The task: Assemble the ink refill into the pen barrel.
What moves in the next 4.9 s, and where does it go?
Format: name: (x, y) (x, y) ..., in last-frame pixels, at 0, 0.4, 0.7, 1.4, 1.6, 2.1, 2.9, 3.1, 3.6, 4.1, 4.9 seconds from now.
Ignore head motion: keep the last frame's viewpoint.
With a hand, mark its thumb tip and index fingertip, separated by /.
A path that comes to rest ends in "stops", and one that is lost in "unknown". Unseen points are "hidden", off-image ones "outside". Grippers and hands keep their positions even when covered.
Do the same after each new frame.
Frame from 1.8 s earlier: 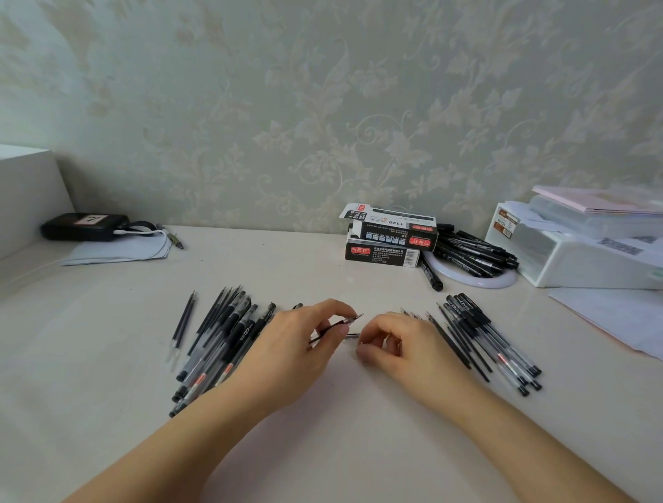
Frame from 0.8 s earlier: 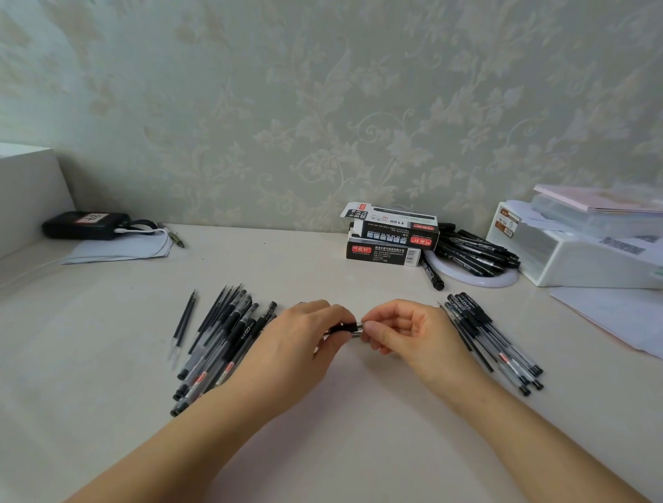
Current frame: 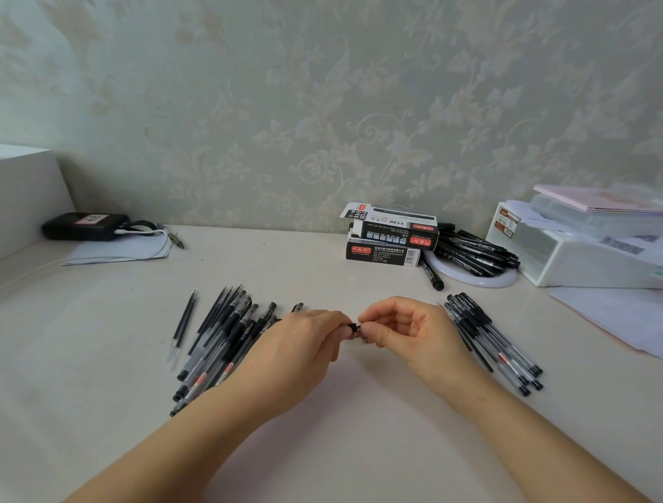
gel pen barrel with black grip: (348, 328) (337, 333) (336, 332) (335, 329) (337, 325) (342, 324) (315, 326) (315, 327) (328, 332) (339, 331) (434, 269)
silver cone pen tip: (359, 327) (366, 332) (363, 331) (362, 329) (361, 325) (358, 323) (342, 323) (343, 324) hidden hidden hidden
clear pen cap with black clip: (356, 337) (356, 337) (356, 337) (356, 337) (356, 337) (356, 337) (356, 337) (357, 342) (364, 329) (363, 331) (430, 259)
left hand: (343, 324)/(344, 345) (354, 334)/(358, 333) (354, 334)/(359, 334) (355, 334)/(355, 332) (352, 331)/(355, 327) (352, 321)/(359, 322) (327, 321)/(332, 324) (328, 322)/(333, 324) (345, 334)/(342, 316) (343, 332)/(335, 334) (331, 318)/(337, 320)
right hand: (360, 331)/(360, 322) (369, 311)/(365, 344) (365, 314)/(367, 345) (363, 313)/(373, 348) (362, 311)/(376, 350) (361, 313)/(363, 342) (365, 332)/(364, 330) (353, 349)/(356, 340) (355, 335)/(353, 329) (356, 332)/(353, 331) (435, 271)/(418, 278)

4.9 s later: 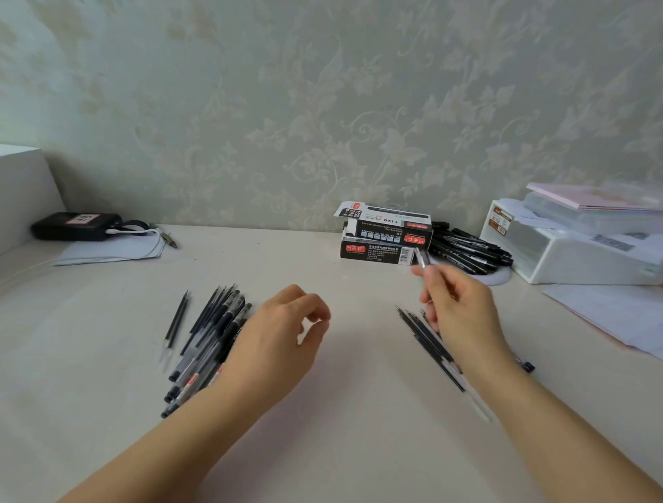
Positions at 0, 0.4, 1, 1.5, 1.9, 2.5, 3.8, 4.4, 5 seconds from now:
gel pen barrel with black grip: (427, 268) (454, 300) (475, 340) stops
clear pen cap with black clip: (422, 257) (450, 296) hidden hidden hidden hidden hidden hidden hidden
gel pen barrel with black grip: hidden (284, 321) (297, 326) (336, 327) (338, 332) (332, 323) (336, 325) (335, 327) (331, 321)
clear pen cap with black clip: hidden (292, 310) (308, 316) (356, 327) (353, 330) (357, 323) (350, 338) stops
silver cone pen tip: hidden hidden hidden hidden hidden hidden (347, 325) (352, 325) (371, 308)
left hand: (325, 317)/(330, 319) (293, 321)/(282, 308) (294, 317)/(287, 316) (334, 319)/(326, 321) (346, 331)/(342, 333) (346, 324)/(331, 317) (339, 323)/(344, 324) (340, 325)/(344, 326) (333, 318)/(349, 309)
right hand: (428, 269)/(411, 277) (468, 300)/(463, 299) (371, 317)/(365, 303) (354, 332)/(341, 314) (347, 334)/(336, 327) (350, 326)/(347, 330) (348, 324)/(349, 319) (353, 329)/(351, 323) (368, 314)/(366, 309)

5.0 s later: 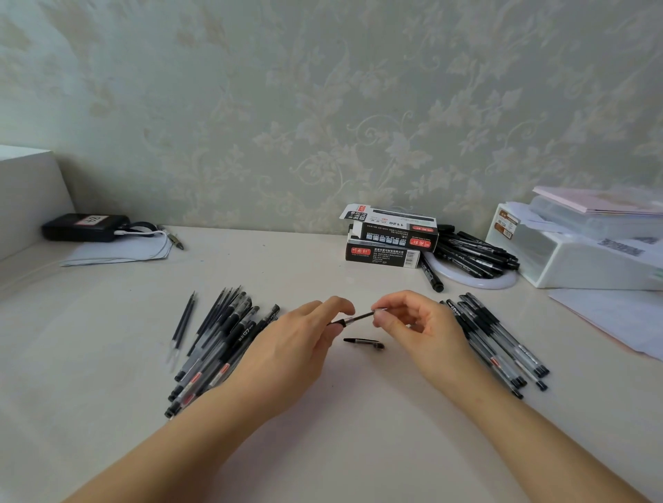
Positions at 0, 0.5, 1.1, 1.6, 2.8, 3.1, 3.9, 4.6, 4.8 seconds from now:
gel pen barrel with black grip: (338, 324) (328, 320) (330, 320) (325, 319) (217, 297) (275, 299) (325, 327) (329, 329) (323, 325)
silver cone pen tip: (378, 311) (373, 330) (367, 353) stops
black ink refill: (359, 317) (350, 309) (353, 310) (398, 299) hidden hidden hidden hidden hidden
black ink refill: hidden hidden hidden hidden (415, 324) (411, 321) (399, 296) (375, 308) (360, 304)
left hand: (340, 321)/(355, 312) (324, 316)/(348, 306) (329, 317)/(351, 305) (334, 315)/(343, 303) (209, 299)/(208, 302) (285, 291)/(280, 291) (344, 322)/(346, 328) (351, 323)/(355, 329) (344, 319)/(346, 325)
right hand: (374, 316)/(372, 312) (365, 336)/(363, 335) (359, 335)/(352, 330) (423, 286)/(416, 296) (410, 321)/(426, 325) (415, 318)/(426, 328) (412, 283)/(403, 297) (364, 310)/(358, 315) (353, 346)/(370, 319)

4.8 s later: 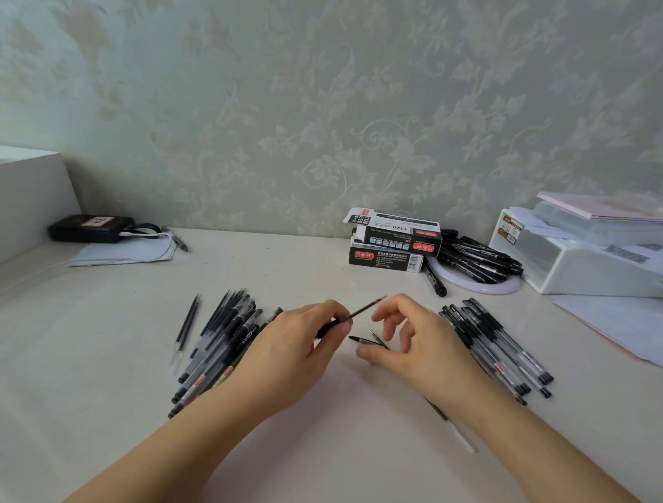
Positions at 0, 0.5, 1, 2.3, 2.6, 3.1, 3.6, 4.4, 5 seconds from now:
gel pen barrel with black grip: (326, 329) (326, 333) (325, 337) (341, 341) (347, 343) (345, 336) (343, 335) (346, 333) (329, 330)
silver cone pen tip: (371, 358) (371, 358) (367, 358) (358, 339) (365, 343) (364, 335) (362, 334) (363, 333) (354, 329)
black ink refill: (364, 308) (346, 324) (347, 328) hidden hidden hidden hidden hidden hidden
black ink refill: (440, 413) (452, 388) hidden hidden hidden hidden hidden hidden hidden
black ink refill: (380, 341) (407, 326) hidden hidden hidden hidden hidden hidden hidden
left hand: (348, 323)/(350, 329) (347, 327)/(347, 329) (345, 331)/(351, 322) (349, 340)/(360, 339) (356, 344)/(367, 339) (353, 338)/(366, 333) (355, 336)/(363, 333) (355, 338)/(367, 329) (335, 328)/(347, 324)
right hand: (356, 350)/(374, 323) (403, 346)/(410, 340) (353, 366)/(361, 358) (362, 344)/(357, 338) (364, 329)/(364, 357) (365, 325)/(366, 344) (363, 330)/(364, 339) (367, 322)/(373, 354) (370, 341)/(371, 337)

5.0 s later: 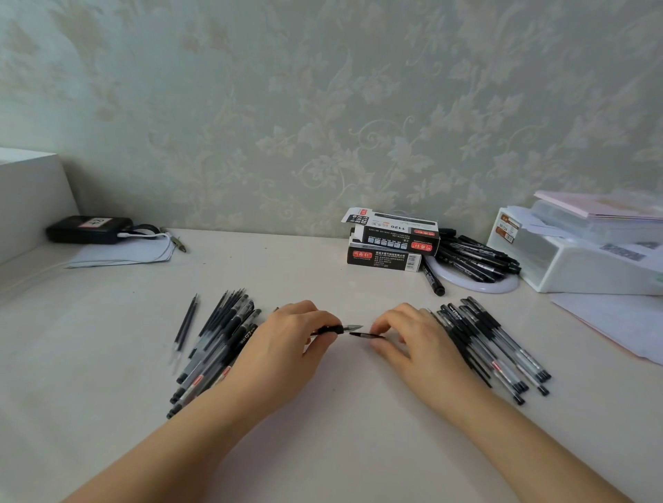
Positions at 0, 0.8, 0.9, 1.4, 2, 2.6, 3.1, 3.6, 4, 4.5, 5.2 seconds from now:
gel pen barrel with black grip: (327, 330) (343, 332) (343, 331) (368, 315) (465, 310) (481, 345) stops
clear pen cap with black clip: (366, 335) (362, 332) (363, 332) (396, 293) (457, 304) hidden hidden hidden hidden hidden hidden
gel pen barrel with black grip: hidden hidden hidden hidden (240, 383) (240, 383) (285, 339) (316, 341) (343, 342) (344, 342) (331, 334)
clear pen cap with black clip: hidden hidden hidden hidden (276, 343) (276, 343) (291, 337) (326, 339) (357, 340) (359, 338) (357, 332)
left hand: (334, 328)/(345, 323) (345, 331)/(338, 335) (346, 330)/(338, 335) (363, 330)/(371, 315) (378, 371)/(382, 365) (377, 361)/(390, 348) (293, 325)/(277, 327) (358, 339)/(346, 345) (350, 339)/(341, 347) (351, 343)/(342, 344) (349, 330)/(339, 321)
right hand: (369, 340)/(370, 336) (366, 330)/(362, 331) (365, 330)/(361, 332) (377, 302)/(366, 307) (472, 310)/(470, 304) (378, 334)/(382, 324) (380, 333)/(378, 328) (346, 357)/(346, 346) (354, 341)/(360, 344) (355, 341)/(354, 343) (359, 335)/(364, 338)

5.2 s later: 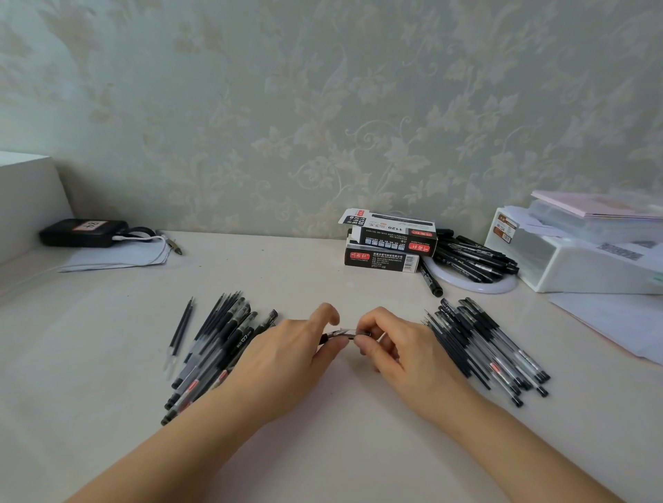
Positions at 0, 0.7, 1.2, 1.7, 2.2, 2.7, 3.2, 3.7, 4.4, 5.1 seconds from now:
gel pen barrel with black grip: (327, 337) (324, 338) (333, 341) (341, 338) (339, 336) (338, 335) (337, 335) (337, 335) (334, 331) (328, 326)
silver cone pen tip: (339, 332) (343, 331) (349, 339) (354, 338) (354, 336) (353, 335) (353, 334) (355, 335) (375, 320) hidden
left hand: (346, 333)/(336, 323) (334, 333)/(332, 330) (347, 340)/(345, 336) (350, 333)/(347, 337) (349, 337)/(345, 337) (348, 336)/(347, 337) (347, 335)/(346, 337) (347, 335)/(346, 337) (334, 326)/(354, 315) (323, 323)/(345, 312)
right hand: (356, 338)/(361, 341) (368, 335)/(369, 335) (351, 341)/(349, 341) (355, 342)/(355, 342) (354, 336)/(358, 342) (358, 336)/(358, 340) (358, 335)/(359, 340) (359, 335)/(358, 342) (374, 324)/(371, 322) (363, 357)/(361, 354)

